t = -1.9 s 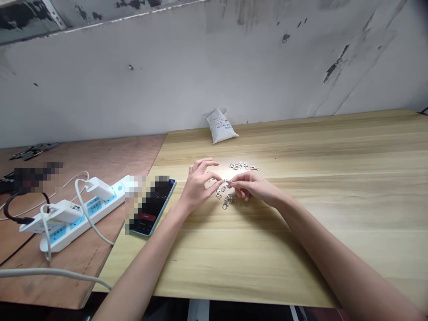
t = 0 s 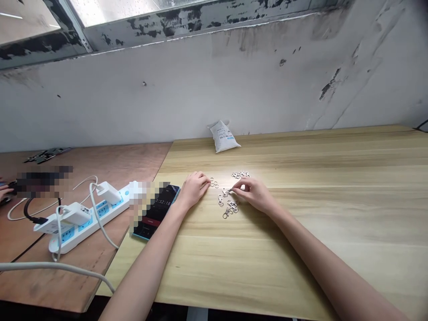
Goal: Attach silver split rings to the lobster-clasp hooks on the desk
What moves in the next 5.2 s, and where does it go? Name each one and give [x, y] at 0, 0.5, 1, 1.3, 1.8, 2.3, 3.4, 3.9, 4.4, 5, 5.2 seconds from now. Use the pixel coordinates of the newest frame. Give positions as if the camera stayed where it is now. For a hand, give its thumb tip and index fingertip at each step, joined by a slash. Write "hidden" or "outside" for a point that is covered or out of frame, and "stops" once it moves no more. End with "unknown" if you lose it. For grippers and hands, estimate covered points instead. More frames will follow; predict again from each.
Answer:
silver split ring: hidden [212, 184] [216, 186] [221, 188] [225, 186] stops
left hand: [209, 183]/[211, 186] [209, 183]/[211, 184] [214, 184]/[219, 185] [221, 188]/[227, 186] [226, 187]/[228, 186] [227, 188]/[230, 188] [219, 189]/[219, 191] [219, 189]/[220, 190] [225, 191]/[226, 191] [230, 189]/[228, 188] [226, 187]/[226, 189]
right hand: [233, 189]/[234, 193] [234, 193]/[233, 196] [233, 191]/[233, 195] [230, 186]/[228, 188] [231, 184]/[229, 188] [229, 186]/[228, 190] [230, 190]/[230, 192] [229, 186]/[230, 191] [227, 193]/[223, 195] [226, 192]/[224, 201] [227, 189]/[227, 198]

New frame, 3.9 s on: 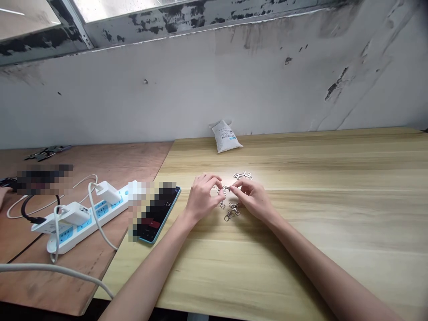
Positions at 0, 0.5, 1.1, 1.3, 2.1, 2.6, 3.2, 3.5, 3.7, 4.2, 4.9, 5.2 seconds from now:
silver lobster-clasp hook: hidden hidden hidden hidden hidden hidden hidden hidden hidden [248, 178] [233, 184] [234, 184]
left hand: [221, 189]/[222, 190] [227, 191]/[228, 192] [232, 190]/[230, 188] [228, 188]/[228, 189] [229, 187]/[229, 189] [224, 188]/[227, 192] [226, 189]/[227, 190] [225, 195]/[226, 197] [220, 194]/[223, 188] [215, 187]/[216, 189] [219, 188]/[222, 190] [216, 195]/[220, 193]
right hand: [230, 186]/[232, 192] [228, 193]/[225, 196] [228, 192]/[225, 201] [228, 189]/[229, 199] [230, 187]/[233, 197] [231, 184]/[231, 197] [232, 183]/[232, 196] [245, 176]/[243, 181] [252, 176]/[250, 169] [250, 177]/[248, 180] [236, 186]/[233, 187] [237, 186]/[234, 186]

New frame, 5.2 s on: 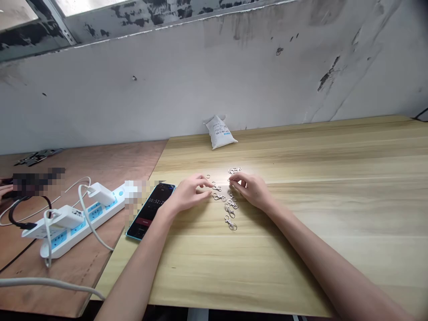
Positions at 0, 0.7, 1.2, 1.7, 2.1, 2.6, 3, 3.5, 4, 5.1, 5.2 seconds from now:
silver lobster-clasp hook: [229, 180] [229, 178] [224, 184] [221, 185] [220, 184] [223, 184] [222, 185] [224, 183] [225, 184] stops
left hand: [212, 191]/[215, 190] [217, 191]/[220, 193] [215, 189]/[220, 189] [218, 185]/[222, 185] [218, 183]/[219, 183] [218, 182]/[219, 185] [219, 184]/[219, 185] [220, 181]/[225, 183] [219, 181]/[219, 185] [219, 190]/[219, 193] [218, 190]/[219, 193]
right hand: [233, 182]/[230, 182] [231, 180]/[230, 180] [228, 184]/[226, 185] [223, 187]/[220, 189] [223, 186]/[220, 187] [226, 185]/[223, 185] [226, 185]/[223, 186] [229, 183]/[224, 184] [229, 184]/[226, 186] stops

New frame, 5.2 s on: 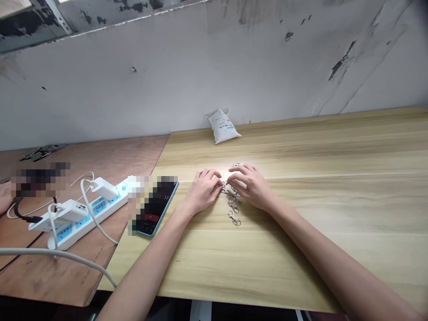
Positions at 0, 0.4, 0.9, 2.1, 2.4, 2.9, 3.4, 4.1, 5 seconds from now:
left hand: [221, 186]/[222, 189] [221, 186]/[222, 188] [220, 185]/[221, 187] [220, 176]/[220, 178] [222, 177]/[222, 178] [224, 180]/[226, 181] [221, 177]/[221, 178] [219, 185]/[222, 179] [218, 186]/[219, 187]
right hand: [232, 181]/[228, 183] [231, 181]/[227, 183] [230, 181]/[226, 184] [230, 177]/[227, 181] [229, 177]/[226, 179] [229, 177]/[225, 178] [230, 175]/[228, 178] [230, 190]/[228, 192] [245, 170]/[242, 167]

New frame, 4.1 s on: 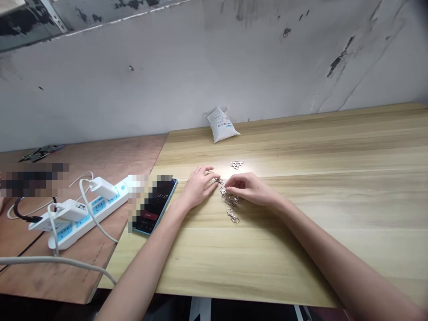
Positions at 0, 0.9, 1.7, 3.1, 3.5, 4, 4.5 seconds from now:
silver lobster-clasp hook: hidden [241, 166] [237, 176] [233, 179] [228, 176] [226, 176] [223, 178]
silver split ring: hidden hidden [214, 177] [216, 179] [219, 179] stops
left hand: [217, 184]/[220, 178] [216, 185]/[217, 186] [212, 179]/[212, 181] [216, 180]/[215, 180] [219, 182]/[217, 182] [224, 183]/[223, 183] [223, 178]/[221, 179]
right hand: [228, 189]/[226, 191] [243, 169]/[240, 166] [241, 176]/[242, 179] [237, 179]/[235, 181] [231, 174]/[230, 178] [227, 177]/[224, 178] [222, 181]/[218, 184]

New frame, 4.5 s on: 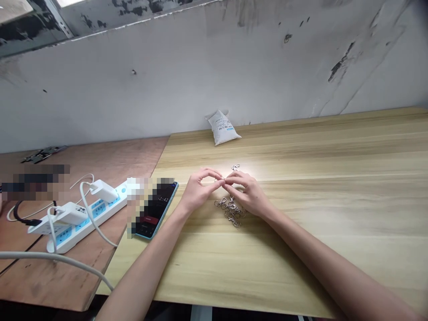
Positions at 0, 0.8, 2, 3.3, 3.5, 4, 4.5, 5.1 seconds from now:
silver lobster-clasp hook: hidden [236, 171] [229, 178] [231, 183] [231, 182] [232, 177] [230, 179] [230, 180]
right hand: [224, 184]/[219, 187] [228, 185]/[230, 196] [234, 179]/[233, 179] [235, 187]/[236, 188] [234, 188]/[236, 189] [232, 182]/[234, 180] stops

